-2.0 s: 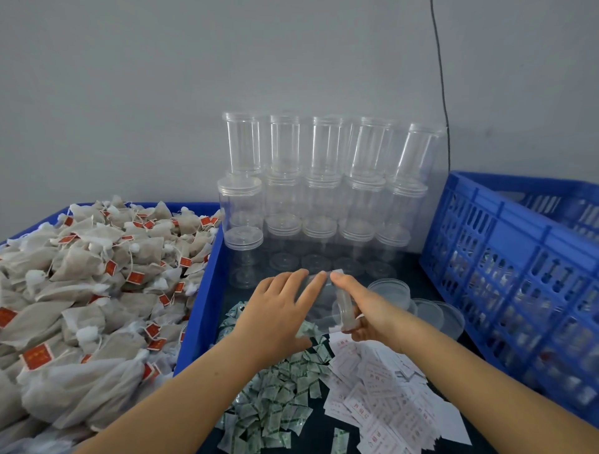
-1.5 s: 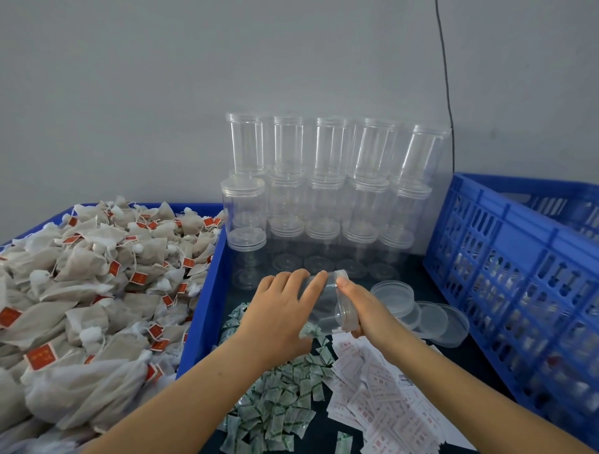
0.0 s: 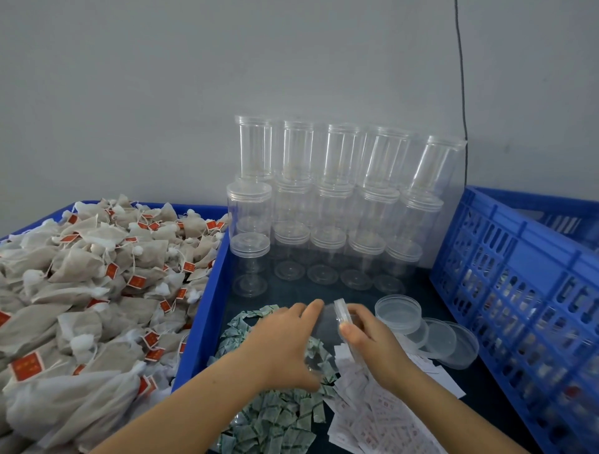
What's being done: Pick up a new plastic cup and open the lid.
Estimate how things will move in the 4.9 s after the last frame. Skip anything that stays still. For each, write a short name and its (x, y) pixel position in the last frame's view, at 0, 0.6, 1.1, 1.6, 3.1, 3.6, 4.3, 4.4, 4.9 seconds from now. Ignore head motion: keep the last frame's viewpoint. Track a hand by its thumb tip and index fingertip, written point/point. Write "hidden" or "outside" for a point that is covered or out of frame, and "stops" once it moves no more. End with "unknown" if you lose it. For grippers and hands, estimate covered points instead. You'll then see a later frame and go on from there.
clear plastic jar: (321, 330) (327, 342) (333, 337) (329, 344) (327, 328) (324, 303) (317, 297) (316, 295) (313, 310)
clear plastic lid: (347, 329) (352, 332) (360, 339) (356, 346) (365, 328) (415, 287) (355, 300) (354, 300) (355, 307)
left hand: (321, 371)/(327, 287) (326, 386)/(327, 298) (310, 389)/(337, 307) (317, 374)/(337, 295) (324, 369)/(333, 285) (332, 352)/(312, 272) (328, 344)/(302, 268) (327, 341)/(302, 268) (335, 340)/(297, 287)
right hand: (336, 320)/(331, 315) (351, 394)/(328, 313) (359, 302)/(336, 353) (352, 391)/(332, 312) (358, 367)/(350, 294) (398, 296)/(427, 276) (336, 302)/(363, 281) (336, 302)/(364, 281) (308, 309)/(319, 282)

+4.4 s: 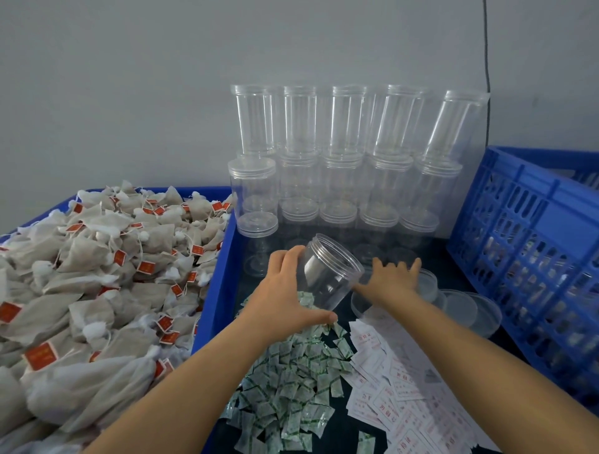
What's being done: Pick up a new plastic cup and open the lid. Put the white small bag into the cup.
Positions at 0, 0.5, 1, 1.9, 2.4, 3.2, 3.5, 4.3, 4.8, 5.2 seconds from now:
clear plastic jar: (328, 272) (325, 288) (326, 300) (276, 366) (278, 374) (280, 373) (281, 372) (290, 380) (280, 372) (279, 374)
white tea bag with red tag: hidden hidden hidden hidden (147, 350) (161, 276) (252, 301) (290, 387) (287, 397) (285, 401)
left hand: (341, 318)/(311, 245) (349, 317)/(307, 265) (301, 312)/(298, 253) (159, 356)/(143, 337) (156, 355)/(143, 347) (163, 265)/(149, 265) (256, 296)/(250, 259) (295, 348)/(301, 351) (277, 323)/(277, 317) (155, 367)/(164, 333)
right hand: (349, 278)/(377, 255) (319, 288)/(330, 258) (307, 316)/(334, 272) (256, 416)/(297, 310) (260, 432)/(297, 318) (263, 430)/(300, 317) (263, 423)/(302, 317) (260, 413)/(294, 320) (259, 425)/(298, 316) (260, 434)/(295, 319)

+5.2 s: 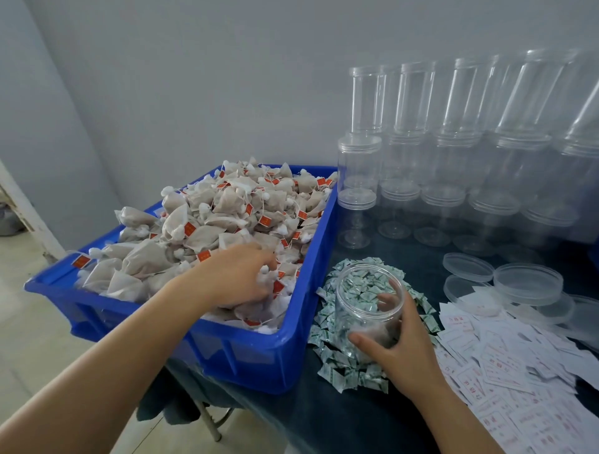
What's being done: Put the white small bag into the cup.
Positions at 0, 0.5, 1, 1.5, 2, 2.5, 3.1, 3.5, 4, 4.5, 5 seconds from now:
white tea bag with red tag: (265, 281) (264, 283) (315, 234) (384, 281) (377, 304) (375, 318) (374, 319) (373, 320) (375, 319) (373, 318) hidden
white tea bag with red tag: hidden hidden hidden hidden hidden hidden (248, 292) (244, 293) (309, 258) (376, 269) (376, 297)
left hand: (272, 285)/(278, 265) (267, 284)/(268, 263) (321, 231)/(315, 221) (371, 271)/(379, 266) (366, 271)/(377, 280) (373, 273)/(378, 279) (259, 299)/(259, 275) (240, 289)/(253, 277) (316, 264)/(311, 242) (372, 260)/(373, 260) (362, 267)/(372, 262)

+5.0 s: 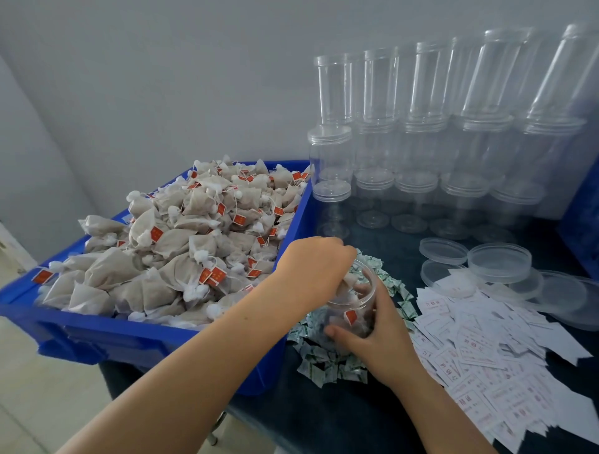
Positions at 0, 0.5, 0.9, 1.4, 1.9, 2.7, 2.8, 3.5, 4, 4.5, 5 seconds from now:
white tea bag with red tag: (348, 289) (347, 294) (327, 294) (326, 296) (326, 295) (327, 294) hidden hidden hidden hidden hidden
white tea bag with red tag: hidden hidden hidden (249, 304) (251, 305) (296, 239) (318, 243) (355, 294) (350, 313) (343, 305) (344, 304)
left hand: (332, 260)/(342, 255) (347, 265)/(351, 252) (299, 239)/(295, 235) (254, 303)/(246, 284) (249, 294)/(252, 299) (298, 213)/(298, 217) (318, 217)/(321, 217) (358, 273)/(359, 273) (359, 282)/(349, 296) (262, 248)/(272, 243) (249, 311)/(260, 308)
right hand: (324, 331)/(361, 261) (322, 332)/(360, 260) (320, 338)/(360, 263) (324, 338)/(360, 264) (326, 334)/(362, 265) (322, 338)/(360, 264) (321, 337)/(358, 263) (323, 332)/(353, 261) (323, 330)/(347, 268) (319, 334)/(360, 265) (325, 334)/(359, 265)

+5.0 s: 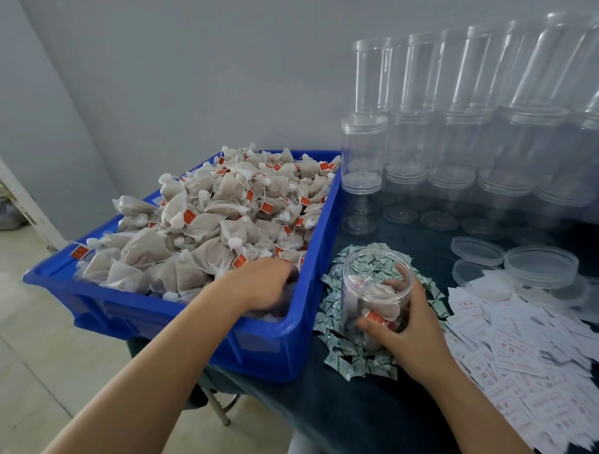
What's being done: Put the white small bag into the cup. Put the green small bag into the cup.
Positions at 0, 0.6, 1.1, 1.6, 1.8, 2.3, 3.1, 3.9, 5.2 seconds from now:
clear plastic jar: (376, 296) (376, 296) (376, 296) (376, 301) (375, 299) (377, 302) (378, 295) (459, 311) (470, 313)
white tea bag with red tag: hidden (287, 276) (295, 235) (383, 250) (378, 272) (381, 286) (379, 310) (456, 317) hidden
small green packet: hidden hidden hidden hidden hidden hidden hidden (403, 260) (473, 254)
left hand: (279, 298)/(291, 297) (286, 268)/(293, 269) (308, 222)/(304, 213) (394, 238)/(393, 228) (387, 256)/(389, 246) (384, 279)/(388, 273) (421, 287)/(360, 313) (397, 265)/(401, 253) (470, 261)/(467, 259)
right hand: (359, 327)/(396, 259) (359, 326)/(398, 259) (358, 328)/(399, 259) (357, 326)/(393, 257) (357, 324)/(393, 257) (354, 324)/(388, 260) (355, 327)/(389, 258) (431, 353)/(479, 280) (439, 341)/(493, 277)

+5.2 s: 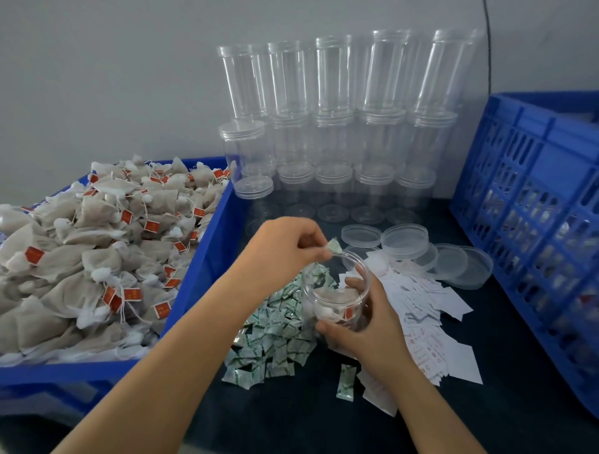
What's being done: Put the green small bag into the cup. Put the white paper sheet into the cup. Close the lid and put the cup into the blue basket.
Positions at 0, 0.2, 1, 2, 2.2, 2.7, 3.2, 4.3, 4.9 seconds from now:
clear plastic jar: (335, 300) (338, 297) (467, 315) (471, 325) (466, 325) (451, 318) (429, 316) (423, 310) (426, 310)
small green packet: (333, 246) (339, 280) hidden hidden hidden hidden hidden hidden hidden
white paper slip with red print: hidden hidden hidden (377, 299) (377, 293) (390, 242) (427, 298) stops
left hand: (333, 252)/(328, 252) (338, 274)/(340, 274) (384, 273)/(378, 269) (384, 308)/(376, 291) (378, 304)/(370, 291) (384, 233)/(393, 238) (427, 274)/(430, 277) (443, 370)/(427, 278) (439, 360)/(428, 282)
right hand: (313, 331)/(349, 263) (312, 329)/(347, 257) (442, 351)/(497, 282) (446, 361)/(505, 292) (444, 361)/(494, 289) (428, 353)/(475, 283) (395, 346)/(431, 277) (393, 339)/(443, 279) (403, 332)/(434, 271)

